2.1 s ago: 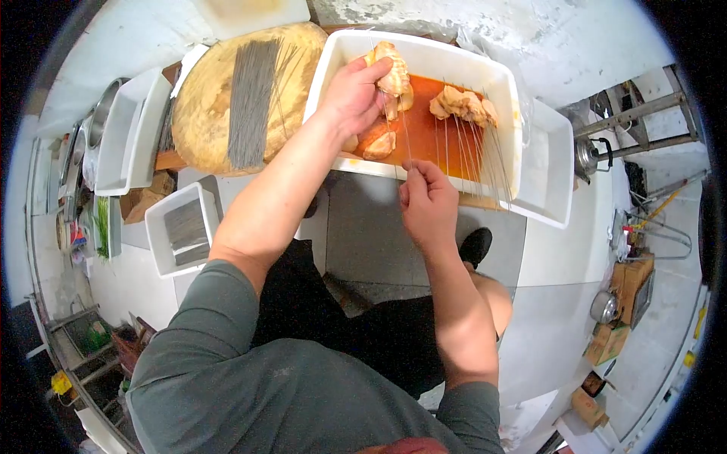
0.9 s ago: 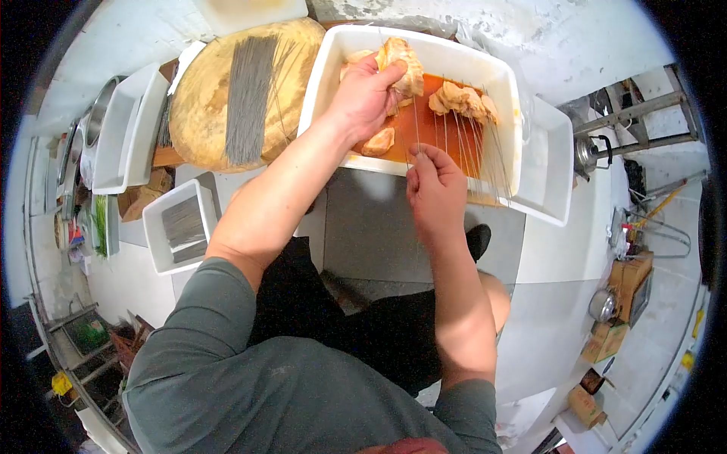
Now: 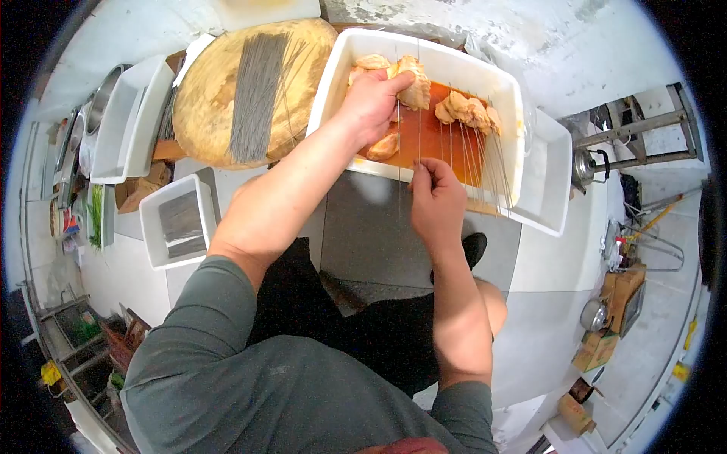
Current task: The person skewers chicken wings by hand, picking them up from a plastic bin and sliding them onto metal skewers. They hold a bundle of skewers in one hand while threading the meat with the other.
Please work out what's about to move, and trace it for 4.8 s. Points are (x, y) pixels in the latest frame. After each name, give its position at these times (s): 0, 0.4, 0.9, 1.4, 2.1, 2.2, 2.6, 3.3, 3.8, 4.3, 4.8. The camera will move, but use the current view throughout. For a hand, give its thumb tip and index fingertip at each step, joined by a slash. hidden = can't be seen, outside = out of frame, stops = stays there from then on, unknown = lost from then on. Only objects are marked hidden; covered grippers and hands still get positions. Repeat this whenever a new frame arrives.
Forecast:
raw chicken wing: (412, 83) (408, 79) (409, 81) (400, 76) (493, 116) stops
bundle of metal skewers: hidden hidden hidden hidden hidden hidden hidden hidden (267, 81) (299, 74) (277, 31)
thin metal skewer: (419, 131) (414, 131) (417, 132) (417, 131) (504, 160) (504, 157) (499, 157) hidden hidden hidden hidden
thin metal skewer: (399, 134) (397, 132) (400, 133) (407, 132) (498, 161) (498, 158) (493, 160) hidden hidden hidden hidden
left hand: (409, 74)/(415, 78) (406, 69)/(409, 74) (407, 74)/(409, 74) (398, 65)/(402, 70) (390, 57)/(399, 67) (391, 59)/(399, 70) (396, 62)/(403, 74) (426, 127)/(423, 116) (401, 137)/(403, 125) (408, 138)/(412, 128) (413, 159)/(419, 149)
right hand: (420, 167)/(419, 167) (402, 178)/(407, 171) (405, 174)/(403, 178) (422, 177)/(422, 171) (518, 169)/(517, 166) (517, 163)/(517, 160) (508, 164)/(518, 160) (262, 103)/(284, 99) (261, 101)/(282, 102) (296, 80)/(301, 87) (278, 40)/(280, 47)

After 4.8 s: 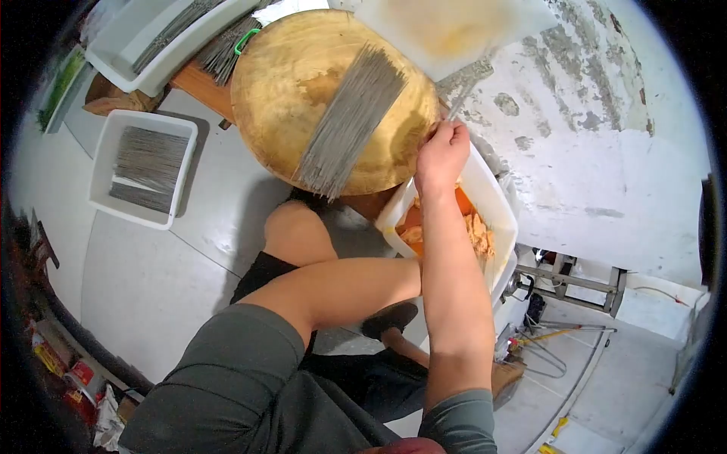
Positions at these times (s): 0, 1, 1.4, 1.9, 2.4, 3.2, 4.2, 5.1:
raw chicken wing: (417, 235) (417, 235) (417, 235) (418, 232) (448, 229) (491, 211) (493, 206) (495, 229)
bundle of metal skewers: (451, 115) (574, 201) (537, 321) (526, 331) (515, 330) (474, 285) (472, 281) (479, 278)
left hand: (456, 276)/(458, 268) (451, 237)/(454, 233) (454, 214)/(449, 206) (413, 234)/(413, 224) (443, 237)/(440, 223) (496, 209)/(493, 208) (495, 203)/(494, 203) (497, 231)/(494, 232)
right hand: (445, 123)/(438, 127) (582, 189)/(579, 186) (528, 321)/(528, 321) (515, 333)/(514, 330) (504, 335)/(501, 334) (454, 311)/(453, 306) (451, 311)/(449, 308) (456, 300)/(453, 298)

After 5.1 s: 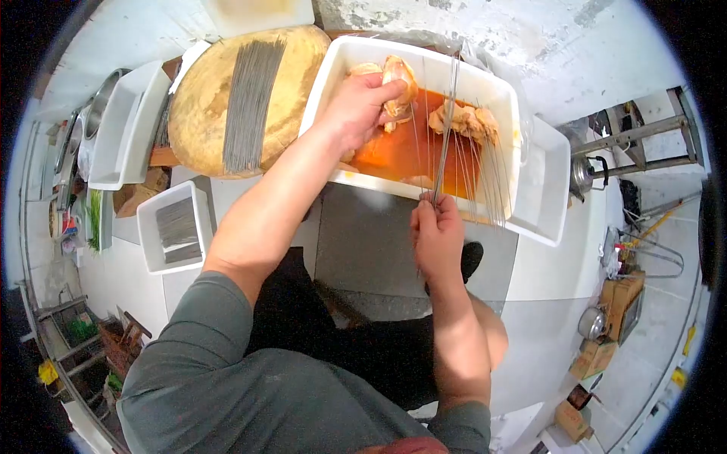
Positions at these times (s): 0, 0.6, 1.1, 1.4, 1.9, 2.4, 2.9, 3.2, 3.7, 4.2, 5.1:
raw chicken wing: (399, 86) (399, 90) (402, 88) (379, 70) (368, 63) (368, 62) (371, 64) (372, 64) (379, 64) (384, 62) (401, 81)
bundle of metal skewers: (442, 159) (435, 141) (436, 147) (454, 158) (427, 168) (424, 167) (424, 165) (421, 164) (425, 163) (428, 158) (426, 139)
thin metal skewer: (417, 148) (410, 130) (405, 136) (388, 145) (386, 153) (383, 154) (382, 152) (378, 151) (377, 139) (385, 140) (390, 144)
thin metal skewer: hidden hidden hidden hidden (407, 149) (405, 150) (406, 150) (404, 150) (408, 150) (410, 148) (414, 136)
left hand: (403, 86)/(408, 91) (400, 88)/(405, 96) (398, 86)/(405, 94) (375, 64)/(381, 71) (363, 57)/(370, 64) (362, 57)/(369, 63) (366, 59)/(372, 66) (367, 61)/(369, 68) (375, 61)/(380, 68) (387, 64)/(389, 67) (399, 84)/(401, 91)
right hand: (422, 203)/(419, 202) (415, 180)/(413, 179) (425, 185)/(420, 184) (438, 202)/(437, 196) (423, 221)/(423, 218) (420, 222)/(421, 221) (421, 219)/(421, 220) (420, 220)/(420, 221) (422, 218)/(422, 217) (422, 205)/(418, 210) (416, 173)/(414, 175)

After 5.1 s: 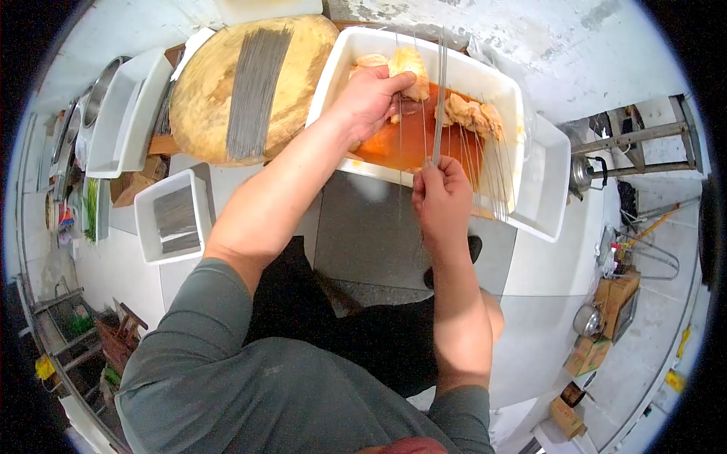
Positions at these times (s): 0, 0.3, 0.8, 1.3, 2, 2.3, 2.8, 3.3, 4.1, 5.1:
raw chicken wing: (410, 73) (404, 72) (398, 73) (464, 96) (491, 119) (491, 119) (491, 119) (491, 119) (491, 119) hidden
raw chicken wing: hidden hidden hidden hidden hidden hidden hidden (405, 152) (399, 81) (389, 62)
bundle of metal skewers: (437, 131) (432, 124) (448, 137) (495, 131) (528, 144) (558, 174) (560, 184) (553, 182) (464, 163) (463, 157)
thin metal skewer: (400, 134) (394, 134) (405, 140) (473, 154) hidden hidden hidden hidden hidden hidden
thin metal skewer: (425, 127) (417, 124) (420, 134) (480, 152) hidden hidden hidden hidden hidden hidden
left hand: (411, 75)/(413, 82) (402, 70)/(405, 76) (406, 73)/(410, 80) (416, 79)/(424, 94) (402, 70)/(409, 82) (395, 92)/(389, 94) (422, 164)/(437, 166) (400, 149)/(404, 145) (401, 79)/(407, 83) (383, 53)/(398, 56)
right hand: (426, 164)/(424, 165) (422, 162)/(422, 162) (432, 164)/(429, 162) (485, 153)/(481, 153) (518, 153)/(514, 151) (551, 179)/(545, 180) (549, 199)/(543, 194) (545, 192)/(538, 190) (459, 207)/(457, 204) (457, 204)/(460, 199)

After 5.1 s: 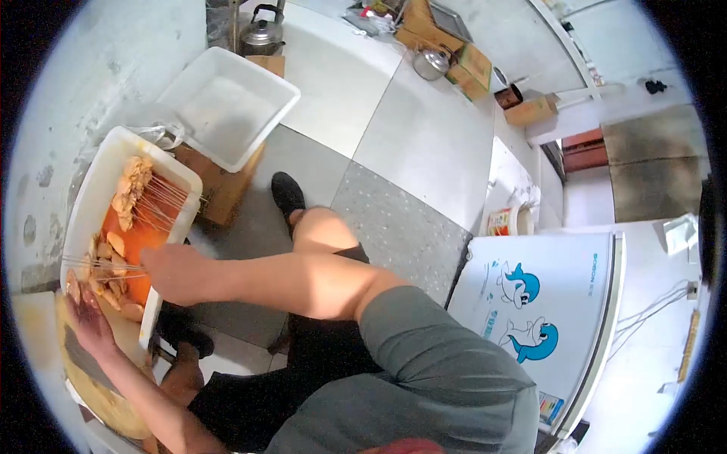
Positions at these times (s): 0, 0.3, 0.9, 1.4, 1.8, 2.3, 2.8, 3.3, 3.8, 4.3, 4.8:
bundle of metal skewers: (119, 268) (119, 264) (122, 263) (125, 267) (127, 273) (126, 270) (122, 272) (111, 279) (108, 274) (109, 267) (121, 289)
thin metal skewer: hidden hidden (115, 275) (118, 279) (120, 286) (121, 284) (118, 285) (109, 291) (105, 285) (106, 293) (106, 301)
left hand: (66, 296)/(71, 274) (67, 296)/(70, 274) (77, 288)/(76, 279) (65, 300)/(66, 287) (64, 302)/(65, 291) (69, 294)/(70, 283) (64, 303)/(69, 291) (69, 300)/(74, 289) (76, 290)/(80, 281) (74, 292)/(77, 284) (68, 297)/(70, 284)
right hand: (160, 276)/(160, 266) (160, 274)/(159, 264) (153, 269)/(154, 262) (158, 281)/(158, 274) (161, 285)/(158, 281) (159, 291)/(160, 287) (153, 291)/(155, 283) (141, 299)/(144, 294) (135, 291)/(136, 287) (136, 280)/(137, 276) (142, 298)/(144, 297)

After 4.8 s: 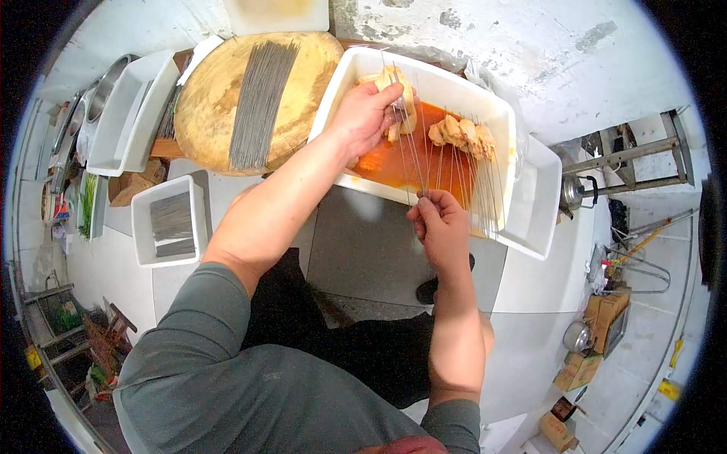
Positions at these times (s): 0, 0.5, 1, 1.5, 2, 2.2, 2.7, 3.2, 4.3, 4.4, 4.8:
raw chicken wing: (396, 93) (396, 91) (373, 72) (379, 73) (377, 73) (379, 72) (395, 82) (413, 97) (475, 106) (494, 124) (497, 136)
bundle of metal skewers: (423, 168) (428, 165) (430, 175) (434, 175) (432, 176) (430, 176) (437, 173) (439, 158) (495, 156) (515, 153) (516, 160)
thin metal skewer: (401, 142) (398, 143) (397, 153) (399, 152) (395, 152) (392, 150) (397, 150) (403, 156) (479, 165) (492, 177) (493, 191)
left hand: (398, 85)/(409, 89) (398, 84)/(409, 88) (372, 66)/(381, 69) (378, 69)/(386, 69) (374, 68)/(385, 68) (377, 69)/(387, 69) (393, 80)/(400, 85) (414, 100)/(419, 105) (389, 130)/(388, 118) (369, 143)/(372, 133) (355, 152)/(359, 148)
right hand: (423, 199)/(417, 196) (423, 197)/(420, 197) (426, 215)/(425, 212) (428, 217)/(424, 215) (426, 217)/(422, 215) (425, 216)/(420, 214) (428, 211)/(423, 215) (427, 190)/(421, 193) (487, 177)/(481, 174) (505, 182)/(500, 178) (508, 180)/(502, 179)

